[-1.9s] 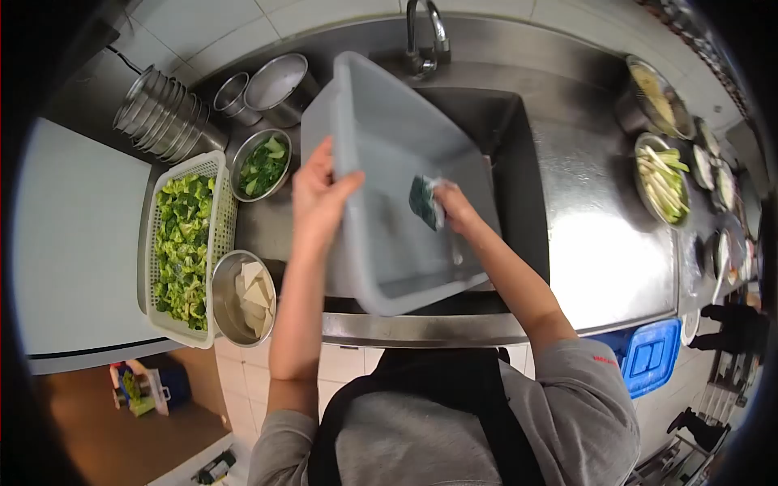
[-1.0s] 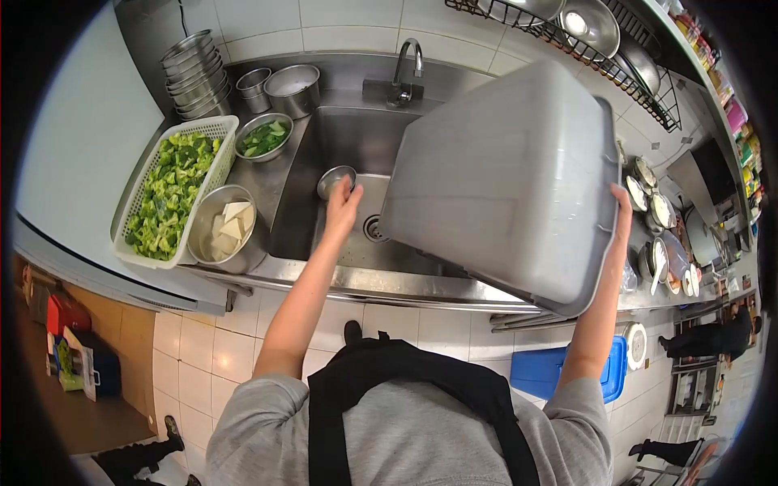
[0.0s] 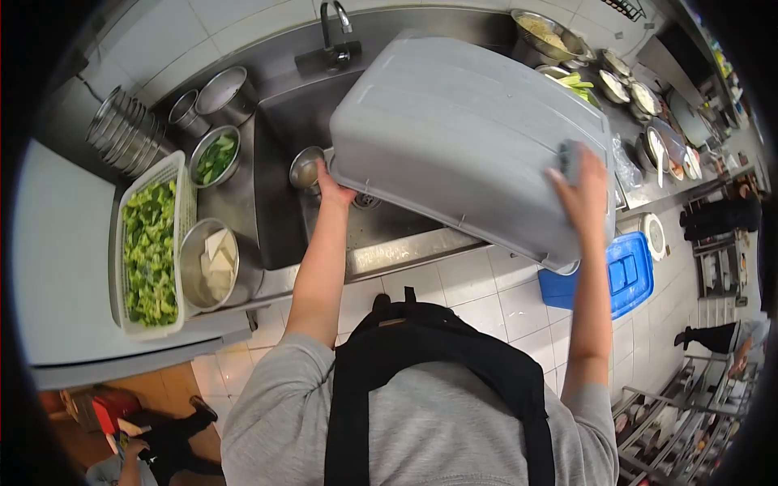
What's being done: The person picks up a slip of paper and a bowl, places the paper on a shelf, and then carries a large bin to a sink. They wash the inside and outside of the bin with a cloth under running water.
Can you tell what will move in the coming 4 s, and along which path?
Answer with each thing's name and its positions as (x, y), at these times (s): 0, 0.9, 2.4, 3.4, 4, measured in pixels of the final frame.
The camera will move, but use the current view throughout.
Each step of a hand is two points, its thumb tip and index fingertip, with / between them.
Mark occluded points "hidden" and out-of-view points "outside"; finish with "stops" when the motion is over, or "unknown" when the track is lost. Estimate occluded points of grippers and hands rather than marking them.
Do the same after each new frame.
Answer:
large gray plastic bin: (472, 148) (452, 157) (506, 179) (473, 179) (475, 169)
blue cloth with green scouring pad: (570, 162) (546, 97) (513, 246) (581, 279) (511, 265)
left hand: (321, 163)/(346, 154) (339, 175)/(349, 179) (380, 175)/(381, 170) (344, 190)/(349, 186) (343, 177)/(348, 175)
right hand: (556, 169)/(581, 144) (534, 95)/(543, 91) (497, 254)/(501, 235) (566, 271)/(583, 275) (499, 273)/(514, 267)

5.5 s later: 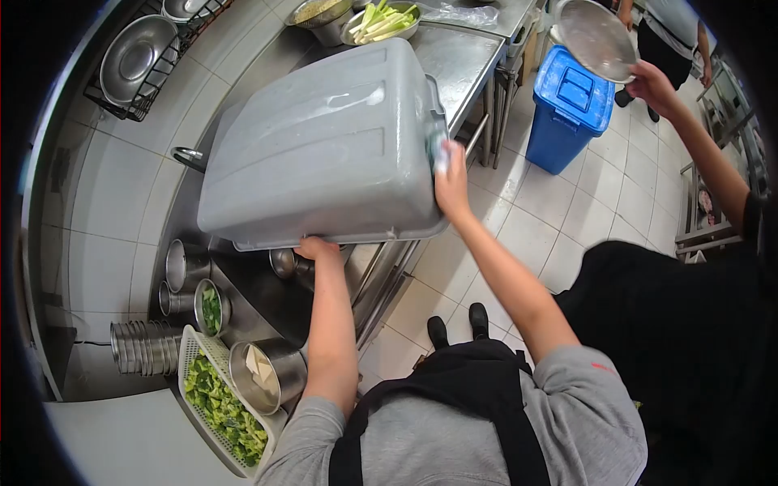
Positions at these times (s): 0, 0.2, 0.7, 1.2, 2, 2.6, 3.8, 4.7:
large gray plastic bin: (328, 152) (327, 150) (321, 165) (325, 182) (314, 166) (324, 166) (322, 160) (315, 163)
blue cloth with green scouring pad: (439, 152) (443, 175) (416, 227) (414, 235) (357, 164) (416, 167) (388, 236) (394, 237)
left hand: (298, 229)/(298, 224) (298, 223)/(298, 216) (299, 231)/(293, 228) (301, 230)/(297, 226) (301, 233)/(291, 232) (307, 232)/(293, 227) (309, 233)/(300, 227) (314, 235)/(302, 233)
right hand: (443, 163)/(443, 145) (445, 182)/(447, 161) (424, 240)/(408, 228) (428, 246)/(416, 237) (363, 173)/(354, 152) (425, 162)/(424, 150) (380, 246)/(393, 223) (396, 245)/(406, 230)

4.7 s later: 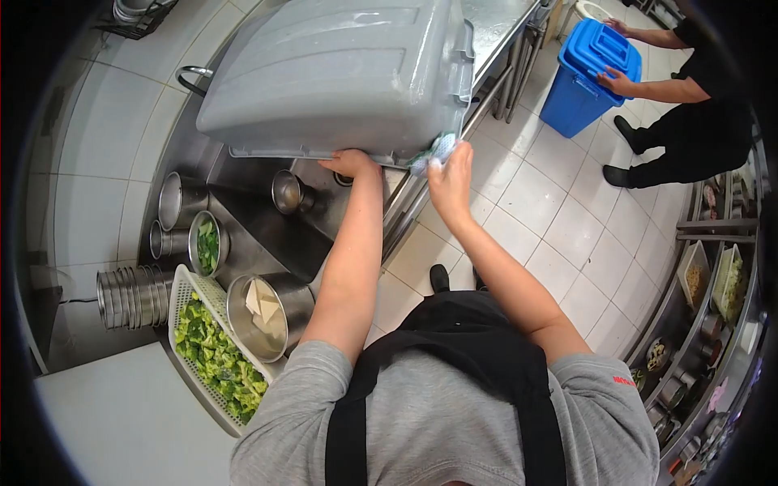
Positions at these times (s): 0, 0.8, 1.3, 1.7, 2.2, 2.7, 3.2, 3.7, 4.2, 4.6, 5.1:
large gray plastic bin: (343, 79) (364, 81) (361, 93) (358, 85) (358, 81) (340, 99) (371, 56) (347, 117) (348, 124) (356, 124) (367, 105)
blue cloth with green scouring pad: (436, 153) (473, 102) (485, 104) (482, 36) (408, 72) (436, 59) (374, 44) (361, 41) (379, 50) (415, 41) (436, 76)
left hand: (335, 155)/(320, 154) (338, 160)/(325, 153) (321, 182)/(324, 178) (331, 172)/(333, 167) (335, 167)/(334, 163) (278, 202)/(278, 195) (413, 196)/(409, 202) (413, 207)/(410, 192) (413, 221)/(414, 208) (420, 213)/(416, 199) (424, 189)/(421, 175)
right hand: (437, 162)/(450, 147) (472, 119)/(467, 116) (496, 105)/(484, 100) (481, 37)/(490, 22) (427, 65)/(412, 55) (447, 75)/(439, 48) (385, 47)/(369, 39) (374, 37)/(358, 33) (387, 45)/(374, 38) (422, 58)/(418, 36) (448, 77)/(426, 61)

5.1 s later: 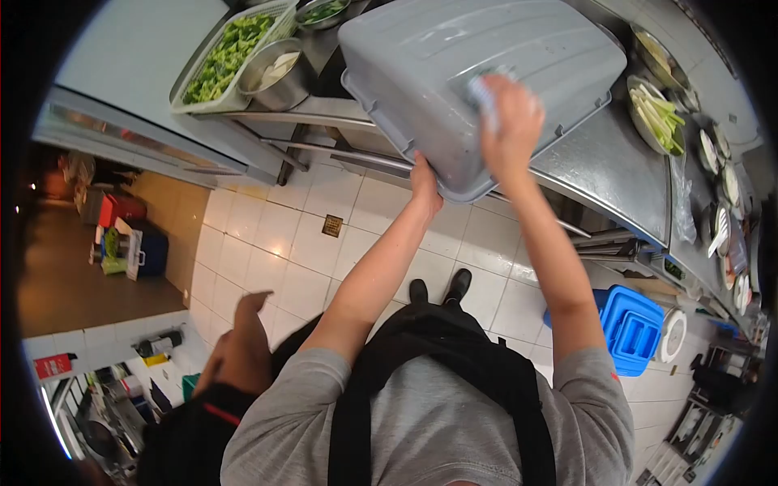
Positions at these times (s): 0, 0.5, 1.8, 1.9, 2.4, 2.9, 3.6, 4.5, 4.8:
large gray plastic bin: (477, 83) (481, 93) (509, 93) (515, 85) (519, 97) (515, 95) (511, 94) (521, 100) (516, 88)
blue cloth with green scouring pad: (484, 94) (442, 188) (536, 129) (525, 152) (579, 154) (556, 160) (506, 207) (541, 199) (547, 232)
left hand: (416, 152)/(433, 150) (418, 149)/(455, 149) (444, 154)/(471, 144) (445, 152)/(471, 142) (453, 160)/(462, 152) (450, 162)/(455, 156) (444, 153)/(452, 150) (480, 172)/(489, 162) (465, 161)/(484, 150)
right hand: (491, 106)/(491, 80) (458, 206)/(453, 194) (534, 150)/(532, 133) (520, 169)/(519, 153) (580, 158)/(581, 145) (562, 166)/(562, 158) (517, 212)/(514, 198) (547, 196)/(554, 181) (550, 230)/(563, 200)

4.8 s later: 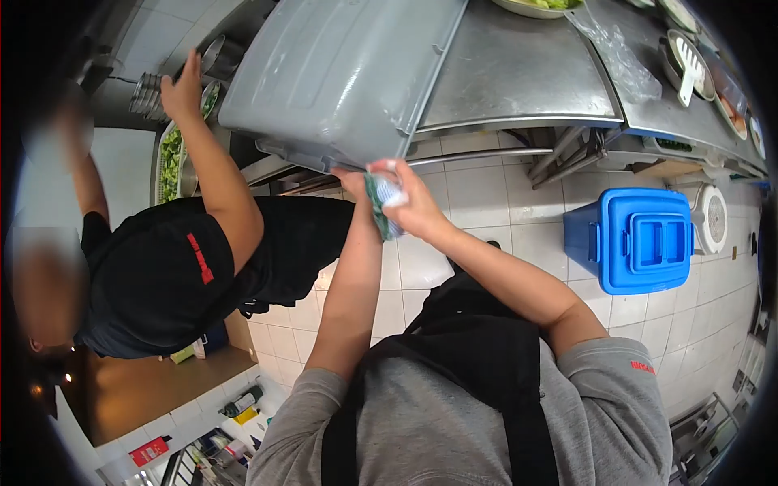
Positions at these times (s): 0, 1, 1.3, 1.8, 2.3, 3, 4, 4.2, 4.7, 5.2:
large gray plastic bin: (340, 75) (344, 76) (337, 75) (335, 81) (339, 78) (343, 72) (352, 76) (349, 75) (345, 59) (343, 68)
blue cloth with green scouring pad: (385, 200) (404, 123) (405, 50) (449, 16) (416, 68) (403, 88) (431, 63) (426, 72) (404, 65) (418, 54)
left hand: (332, 167)/(350, 144) (321, 167)/(335, 155) (311, 186)/(323, 167) (302, 185)/(309, 175) (296, 182)/(303, 173) (331, 182)/(333, 165) (349, 153)/(351, 150) (348, 152)/(353, 150) (337, 152)/(346, 145) (347, 152)/(351, 145)
right hand: (389, 196)/(388, 159) (417, 118)/(411, 114) (406, 58)/(405, 39) (454, 24)/(452, 11) (428, 63)/(423, 62) (410, 93)/(405, 87) (432, 78)/(441, 57) (432, 71)/(440, 68) (414, 83)/(416, 58) (421, 51)/(431, 52)

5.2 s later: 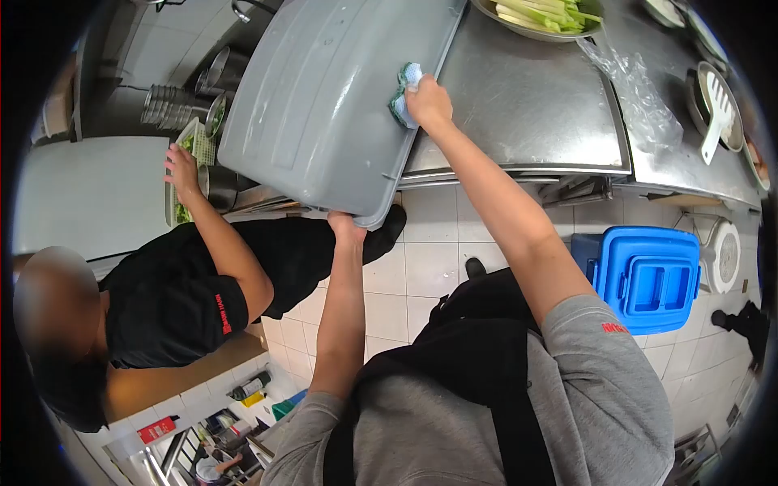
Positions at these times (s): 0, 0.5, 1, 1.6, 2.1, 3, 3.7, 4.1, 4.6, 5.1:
large gray plastic bin: (334, 103) (336, 120) (336, 124) (326, 113) (317, 110) (330, 112) (337, 110) (334, 110) (339, 104) (341, 111)
blue cloth with green scouring pad: (405, 95) (396, 140) (377, 172) (363, 154) (398, 47) (427, 138) (449, 122) (454, 125) (459, 127) (468, 151)
left hand: (338, 191)/(344, 182) (330, 195)/(338, 187) (317, 201)/(328, 192) (286, 215)/(298, 202) (292, 238)/(293, 228) (302, 211)/(309, 189) (308, 210)/(316, 187) (303, 210)/(313, 188) (305, 211)/(314, 192) (317, 203)/(326, 181)
right hand: (407, 92)/(420, 91) (415, 140)/(408, 127) (381, 170)/(376, 168) (375, 152)/(364, 143) (398, 52)/(396, 41) (437, 135)/(434, 131) (460, 132)/(456, 127) (464, 130)/(459, 128) (461, 132)/(455, 127) (485, 160)/(478, 154)

